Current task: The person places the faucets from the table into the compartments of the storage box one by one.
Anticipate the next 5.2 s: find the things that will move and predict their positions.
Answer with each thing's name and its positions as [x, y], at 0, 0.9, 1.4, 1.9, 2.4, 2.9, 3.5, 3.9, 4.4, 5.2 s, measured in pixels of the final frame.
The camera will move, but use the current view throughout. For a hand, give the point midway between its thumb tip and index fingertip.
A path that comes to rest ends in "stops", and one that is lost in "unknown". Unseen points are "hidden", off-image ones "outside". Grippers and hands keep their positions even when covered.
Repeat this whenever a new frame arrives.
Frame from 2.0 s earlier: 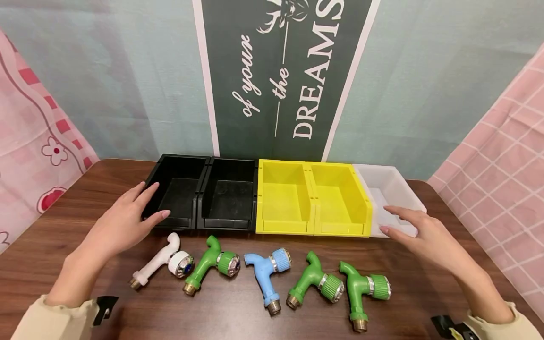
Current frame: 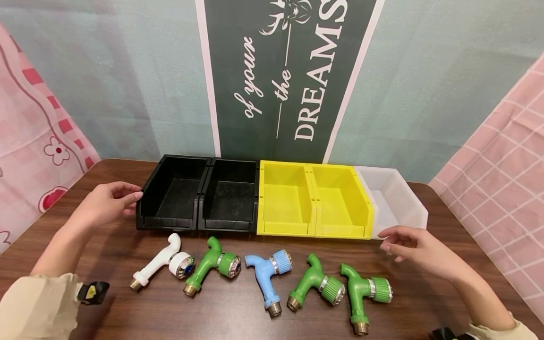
green plastic faucet: [359, 289] [359, 289] [359, 289] [359, 288] [359, 288] [359, 286] [361, 280] [361, 277] [362, 276] [365, 270]
right hand: [391, 243] [391, 264] [391, 275] [389, 285] [389, 289] [390, 286] [391, 274] [391, 270] [393, 268] [396, 262]

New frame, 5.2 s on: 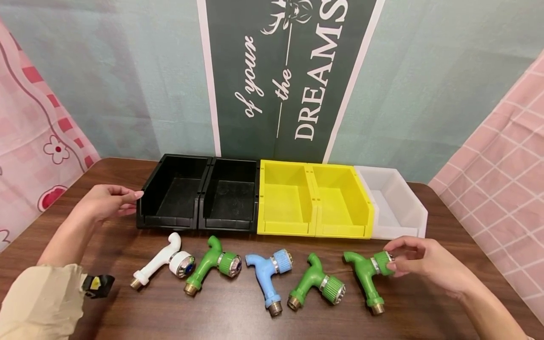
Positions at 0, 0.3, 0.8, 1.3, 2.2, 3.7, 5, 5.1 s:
green plastic faucet: [366, 269] [370, 264] [377, 253] [390, 239] [403, 220] [396, 203] [383, 195] [382, 196]
right hand: [396, 261] [402, 257] [411, 245] [426, 231] [442, 213] [430, 194] [413, 181] [410, 181]

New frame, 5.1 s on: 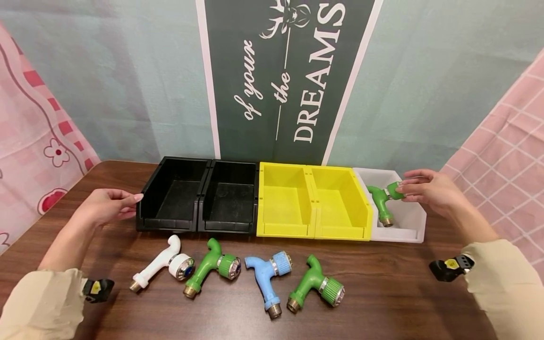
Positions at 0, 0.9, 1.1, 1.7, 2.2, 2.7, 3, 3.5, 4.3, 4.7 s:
right hand: [408, 183] [395, 190] [394, 191] [395, 191] [397, 191] [402, 191] [404, 192] [404, 197] [390, 207] [377, 218]

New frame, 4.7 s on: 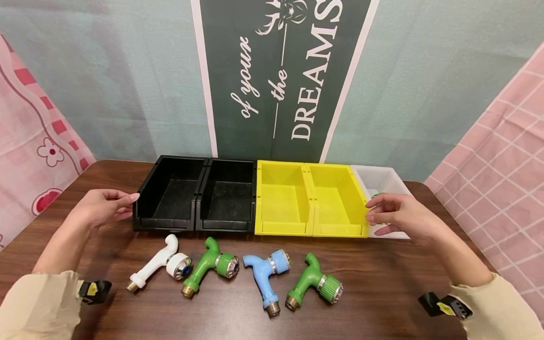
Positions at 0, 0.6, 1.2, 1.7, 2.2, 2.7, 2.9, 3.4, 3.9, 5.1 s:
green plastic faucet: [313, 276] [313, 276] [313, 276] [313, 276] [312, 275] [314, 275] [316, 273] [320, 269] stops
right hand: [375, 215] [357, 235] [344, 259] [337, 277] [336, 287] [338, 285] [340, 282] [347, 270] [348, 269] [348, 260]

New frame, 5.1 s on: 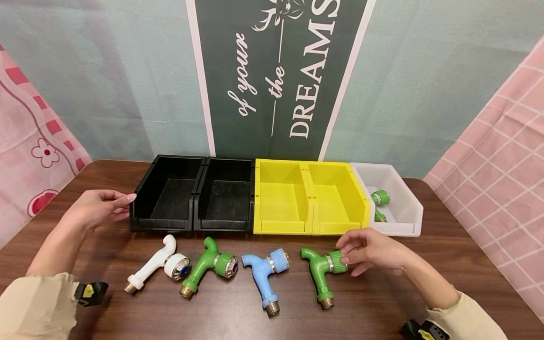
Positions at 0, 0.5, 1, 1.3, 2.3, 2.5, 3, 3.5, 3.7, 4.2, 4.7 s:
green plastic faucet: [319, 265] [319, 265] [318, 264] [320, 265] [329, 263] [333, 259] [341, 246] [346, 236] [346, 231] [346, 222] [346, 212]
right hand: [347, 259] [346, 259] [344, 255] [345, 255] [355, 249] [359, 244] [369, 232] [375, 222] [375, 217] [375, 209] [375, 200]

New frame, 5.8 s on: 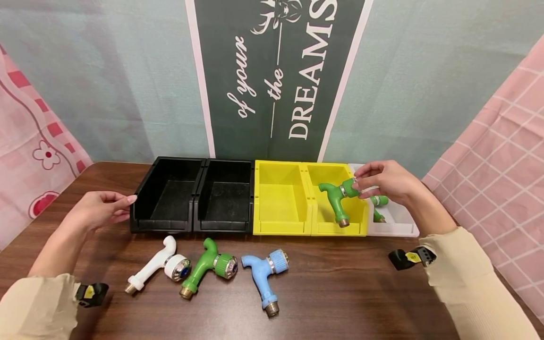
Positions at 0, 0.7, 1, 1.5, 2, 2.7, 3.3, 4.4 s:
green plastic faucet: [336, 195] [327, 192] [325, 193] [322, 197] [322, 198] [322, 199] [323, 200] [325, 202]
right hand: [362, 180] [351, 177] [346, 180] [340, 187] [338, 188] [340, 187] stops

